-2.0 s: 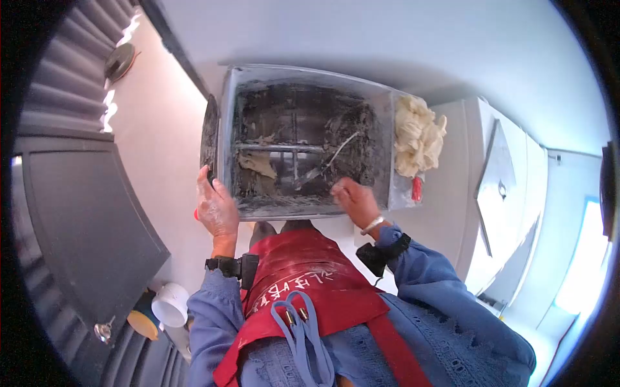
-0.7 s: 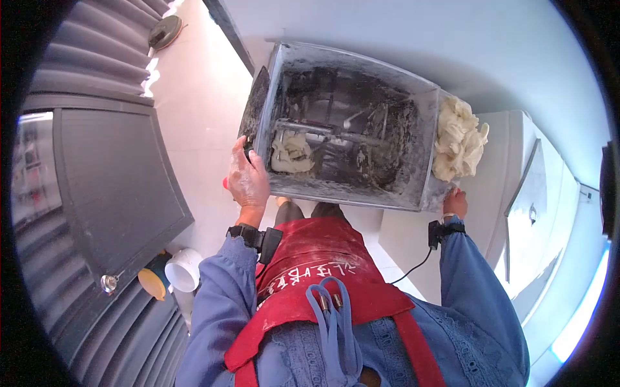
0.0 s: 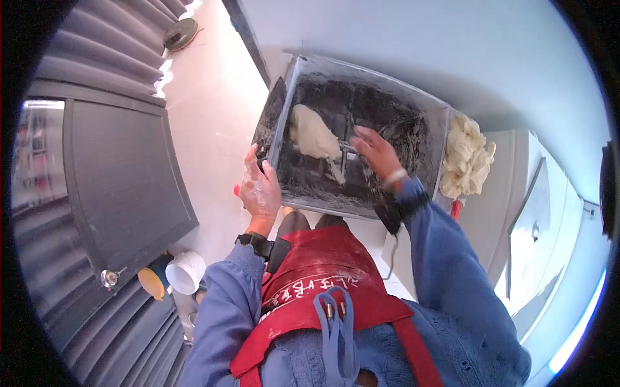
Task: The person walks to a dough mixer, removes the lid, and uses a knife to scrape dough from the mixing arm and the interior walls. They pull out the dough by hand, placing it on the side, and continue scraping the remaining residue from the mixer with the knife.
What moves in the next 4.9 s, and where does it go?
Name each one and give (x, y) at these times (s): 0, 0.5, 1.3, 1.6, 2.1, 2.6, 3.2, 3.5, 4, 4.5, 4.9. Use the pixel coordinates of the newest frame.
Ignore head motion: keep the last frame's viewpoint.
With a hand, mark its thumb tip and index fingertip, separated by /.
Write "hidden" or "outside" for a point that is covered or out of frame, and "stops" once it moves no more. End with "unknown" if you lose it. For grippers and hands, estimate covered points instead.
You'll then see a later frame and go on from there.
cleaver knife with dark teal handle: (270, 120) (262, 122) (265, 122) (266, 121) (269, 121) (270, 122) (269, 121) (268, 121) (320, 128) (339, 141) (350, 151)
stretchy piece of dough: (315, 135) (318, 123) (307, 156) (316, 160) (552, 230) (461, 162) (480, 175) (466, 163) (473, 176) stops
left hand: (264, 165)/(253, 148) (262, 164)/(247, 146) (263, 163)/(248, 147) (264, 163)/(249, 147) (265, 166)/(256, 151) (265, 165)/(257, 151) (264, 166)/(256, 150) (266, 164)/(256, 149) (291, 171)/(292, 145) (333, 147)/(331, 127) (342, 150)/(335, 148)
right hand: (359, 143)/(360, 129) (312, 100)/(305, 109) (309, 203)/(298, 187) (330, 193)/(323, 178) (584, 275)/(587, 236) (468, 162)/(475, 151) (484, 173)/(508, 170) (474, 162)/(493, 150) (469, 201)/(470, 191) (419, 210)/(421, 198) (415, 211)/(419, 200)

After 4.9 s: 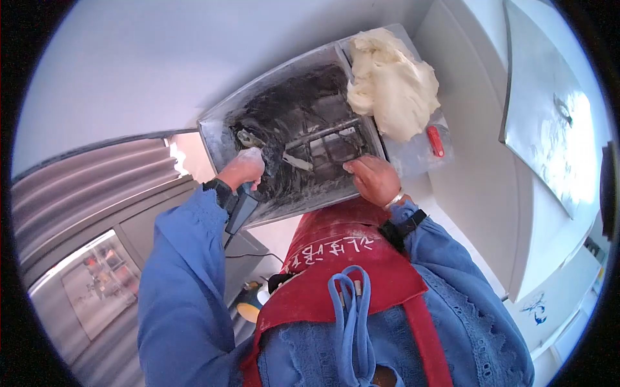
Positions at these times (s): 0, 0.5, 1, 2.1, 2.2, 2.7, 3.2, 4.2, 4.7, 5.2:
cleaver knife with dark teal handle: (271, 161) (313, 170) (279, 171) (266, 166) (268, 162) (276, 103) (246, 153) (264, 152) (283, 177) (288, 172)
left hand: (258, 168)/(260, 166) (297, 186)/(297, 173) (267, 193)/(265, 168) (249, 194)/(251, 166) (248, 197)/(251, 166) (247, 157)/(245, 120) (233, 168)/(237, 150) (251, 157)/(255, 149) (265, 197)/(264, 176) (268, 181)/(270, 169)

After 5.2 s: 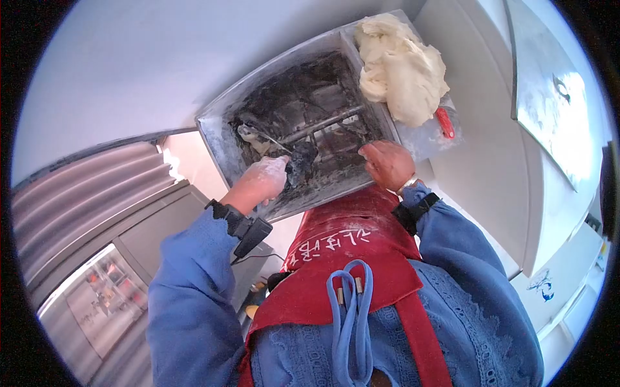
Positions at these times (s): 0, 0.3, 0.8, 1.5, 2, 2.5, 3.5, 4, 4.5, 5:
cleaver knife with dark teal handle: (301, 163) (288, 165) (294, 168) (302, 183) (362, 58) (340, 140) (288, 143) (293, 140) (302, 136) (298, 134)
left hand: (280, 173)/(281, 161) (268, 179)/(272, 161) (275, 197)/(274, 172) (284, 196)/(287, 181) (320, 140)/(331, 106) (324, 177)/(329, 140) (283, 158)/(279, 147) (291, 150)/(288, 144) (296, 145)/(300, 141) (290, 144)/(289, 148)

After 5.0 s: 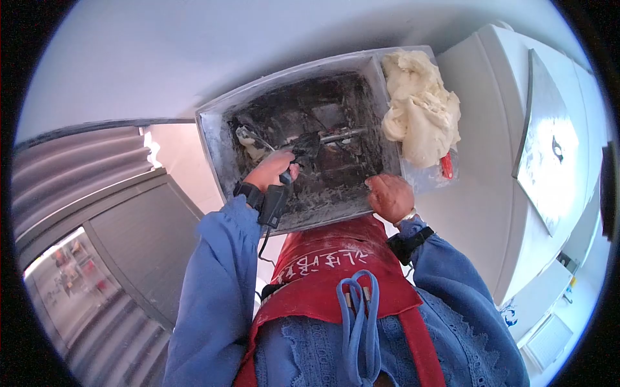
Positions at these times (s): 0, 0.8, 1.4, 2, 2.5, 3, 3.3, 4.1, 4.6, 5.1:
cleaver knife with dark teal handle: (303, 150) (305, 157) (344, 129) (394, 162) (332, 156) (238, 172) (245, 176) (234, 164) (249, 177) (248, 178)
left hand: (293, 158)/(291, 162) (301, 153)/(304, 160) (302, 192)/(304, 152) (332, 218)/(371, 196) (302, 224)/(297, 189) (250, 208)/(235, 188) (257, 202)/(242, 188) (244, 191)/(235, 177) (258, 200)/(249, 186) (254, 208)/(244, 187)

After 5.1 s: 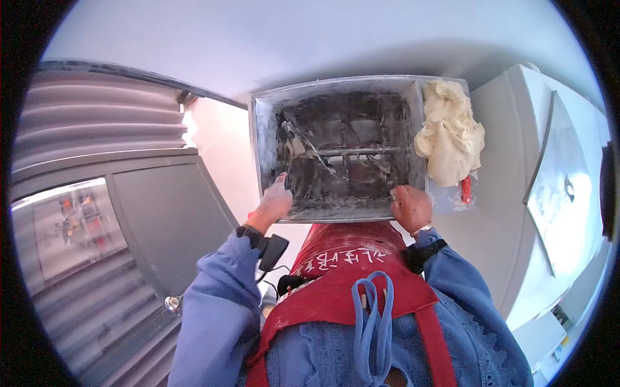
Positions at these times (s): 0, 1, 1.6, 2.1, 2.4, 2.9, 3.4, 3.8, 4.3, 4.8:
cleaver knife with dark teal handle: (286, 166) (283, 156) (291, 164) (295, 167) (297, 169) (294, 173) (285, 178) (290, 180) (291, 162) (299, 156)
left hand: (285, 194)/(280, 174) (276, 175)/(281, 164) (287, 188)/(293, 176) (295, 191)/(295, 189) (296, 192)/(297, 189) (290, 200)/(290, 197) (286, 201)/(285, 204) (288, 202)/(288, 201) (276, 164)/(283, 158) (283, 154)/(292, 154)

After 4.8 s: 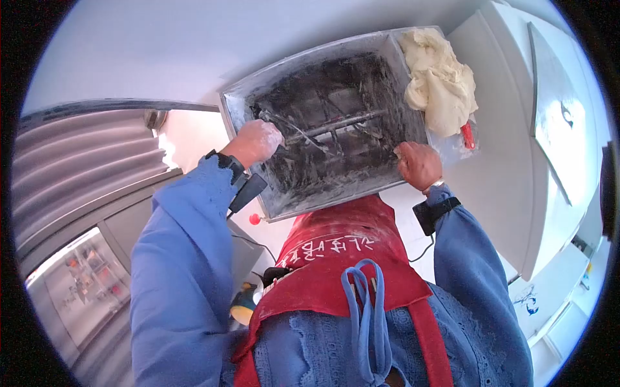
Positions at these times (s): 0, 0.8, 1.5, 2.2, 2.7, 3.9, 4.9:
cleaver knife with dark teal handle: (286, 142) (279, 140) (276, 141) (263, 129) (273, 111) (319, 121) (324, 164)
left hand: (268, 144)/(278, 142) (262, 133)/(274, 130) (256, 136)/(267, 137) (236, 148)/(240, 137) (251, 103)/(255, 99) (307, 116)/(302, 107) (308, 191)/(301, 173)

